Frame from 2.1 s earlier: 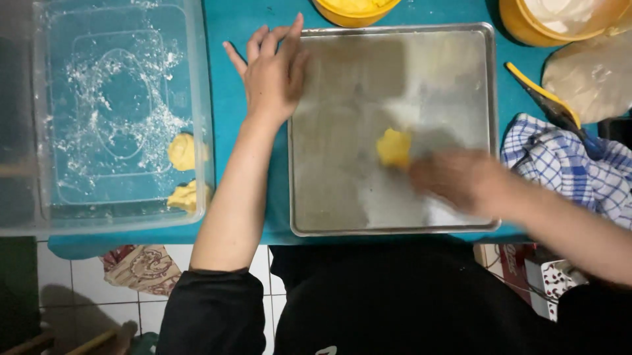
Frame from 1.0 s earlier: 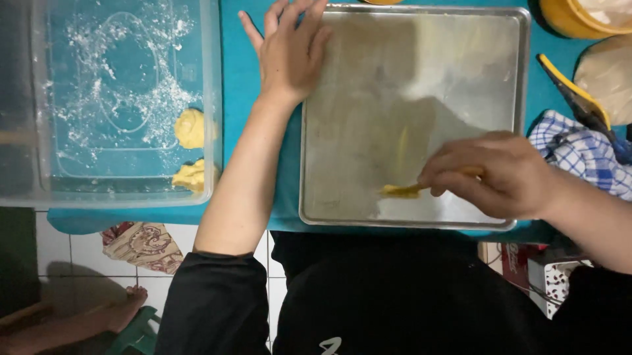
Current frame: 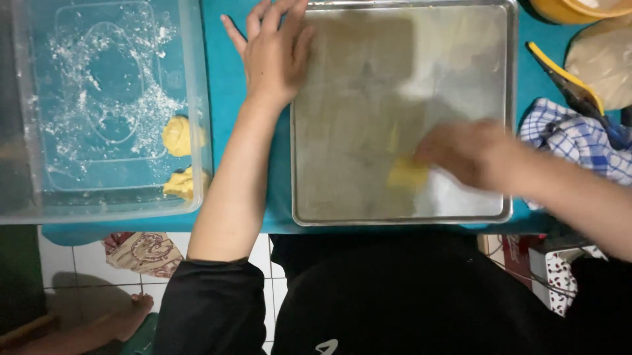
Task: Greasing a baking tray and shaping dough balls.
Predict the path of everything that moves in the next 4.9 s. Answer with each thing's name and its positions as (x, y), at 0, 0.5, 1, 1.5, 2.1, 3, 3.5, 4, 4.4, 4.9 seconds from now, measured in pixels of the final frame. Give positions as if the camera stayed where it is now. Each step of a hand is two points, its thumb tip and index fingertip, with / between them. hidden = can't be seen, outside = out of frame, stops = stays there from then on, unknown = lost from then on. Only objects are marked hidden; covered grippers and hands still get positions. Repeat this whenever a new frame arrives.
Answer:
yellow pastry brush: (420, 165) (435, 152) (444, 195) (490, 80) (491, 86) outside outside (556, 21) (525, 97) (522, 101)
right hand: (432, 168)/(425, 163) (455, 161)/(454, 157) (464, 178)/(456, 171) (506, 84)/(502, 78) (507, 107)/(500, 94) outside outside (568, 11)/(564, 27) (535, 86)/(537, 93) (531, 113)/(524, 99)

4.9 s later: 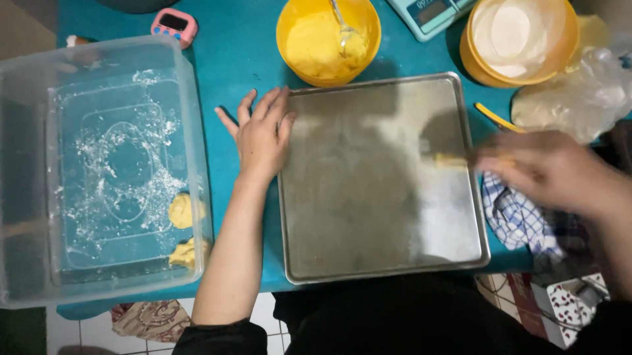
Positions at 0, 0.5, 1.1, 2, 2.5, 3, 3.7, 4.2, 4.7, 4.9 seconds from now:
yellow pastry brush: (468, 162) (470, 247) (438, 213) (465, 231) (474, 160) (354, 43) (485, 235) (460, 204) (455, 155) (460, 115)
right hand: (476, 171)/(470, 160) (487, 251)/(478, 252) (438, 213)/(434, 212) (483, 228)/(472, 224) (502, 155)/(489, 157) (349, 19)/(350, 21) (487, 219)/(490, 222) (457, 210)/(464, 205) (458, 166)/(460, 158) (464, 134)/(466, 124)

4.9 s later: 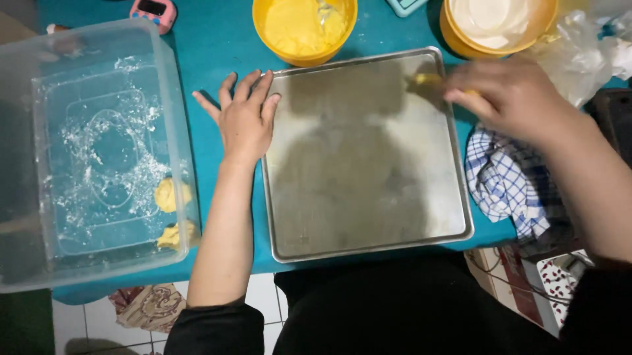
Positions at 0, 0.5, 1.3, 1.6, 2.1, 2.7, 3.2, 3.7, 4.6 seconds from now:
yellow pastry brush: (442, 85) (483, 209) (470, 181) (453, 185) (396, 112) (342, 211) (291, 116) (299, 97) (316, 129)
left hand: (278, 98)/(271, 76) (282, 95)/(274, 74) (284, 92)/(276, 72) (284, 92)/(274, 70) (278, 92)/(269, 69) (264, 95)/(262, 71) (254, 91)/(259, 69) stops
right hand: (447, 104)/(449, 94) (499, 217)/(488, 212) (476, 198)/(469, 193) (461, 182)/(454, 180) (399, 142)/(396, 132) (349, 180)/(339, 182) (316, 140)/(301, 136) (322, 126)/(310, 121) (334, 155)/(326, 151)

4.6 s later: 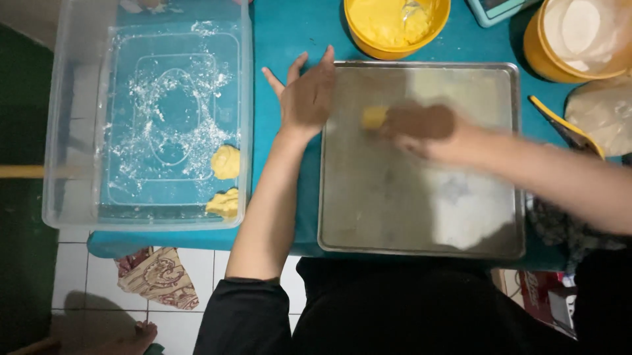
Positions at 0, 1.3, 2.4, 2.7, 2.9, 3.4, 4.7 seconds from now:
yellow pastry brush: (381, 120) (423, 142) (417, 194) (415, 173) (451, 126) (435, 83) (371, 182)
left hand: (326, 75)/(331, 51) (329, 70)/(331, 49) (330, 71)/(330, 50) (329, 70)/(329, 50) (329, 70)/(329, 50) (328, 68)/(328, 50) (317, 89)/(327, 59)
right hand: (395, 149)/(387, 143) (441, 161)/(434, 154) (425, 185)/(420, 180) (437, 192)/(430, 187) (467, 125)/(459, 122) (447, 115)/(441, 102) (377, 173)/(373, 176)

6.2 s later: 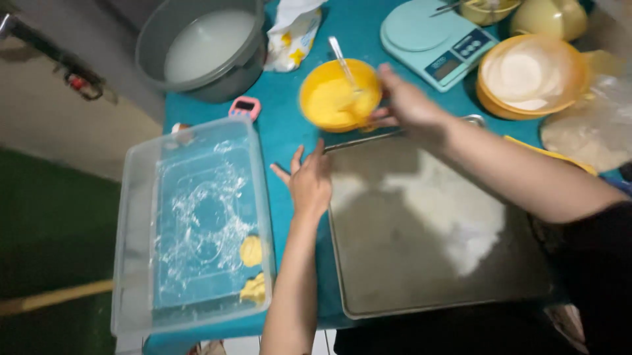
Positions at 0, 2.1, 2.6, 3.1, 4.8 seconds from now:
yellow pastry brush: (361, 111) (318, 110) stops
yellow bowl of margarine with spoon: (341, 96) (310, 92) stops
right hand: (383, 68)/(363, 85) outside outside outside outside

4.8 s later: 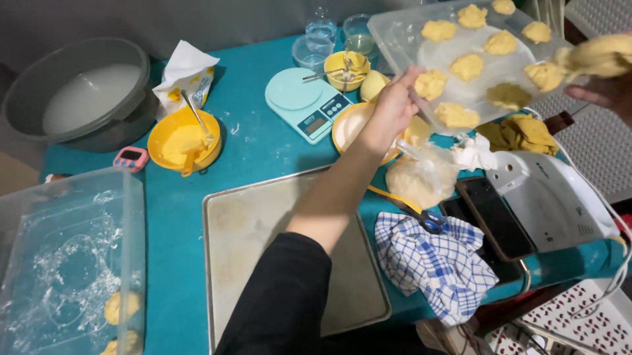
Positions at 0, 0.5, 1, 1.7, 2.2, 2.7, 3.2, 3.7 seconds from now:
clear plastic lid with dough portions: (474, 61) (351, 120) (85, 269) (82, 249) (8, 293) stops
yellow dough piece: (595, 56) (487, 141) (393, 215) (295, 291) (256, 272) (257, 168) (275, 174) (256, 174)
left hand: (411, 69)/(423, 69) (222, 110)/(257, 106) outside outside (146, 326)/(127, 258) (238, 185)/(244, 165) (259, 195)/(241, 139) (225, 168)/(244, 144)

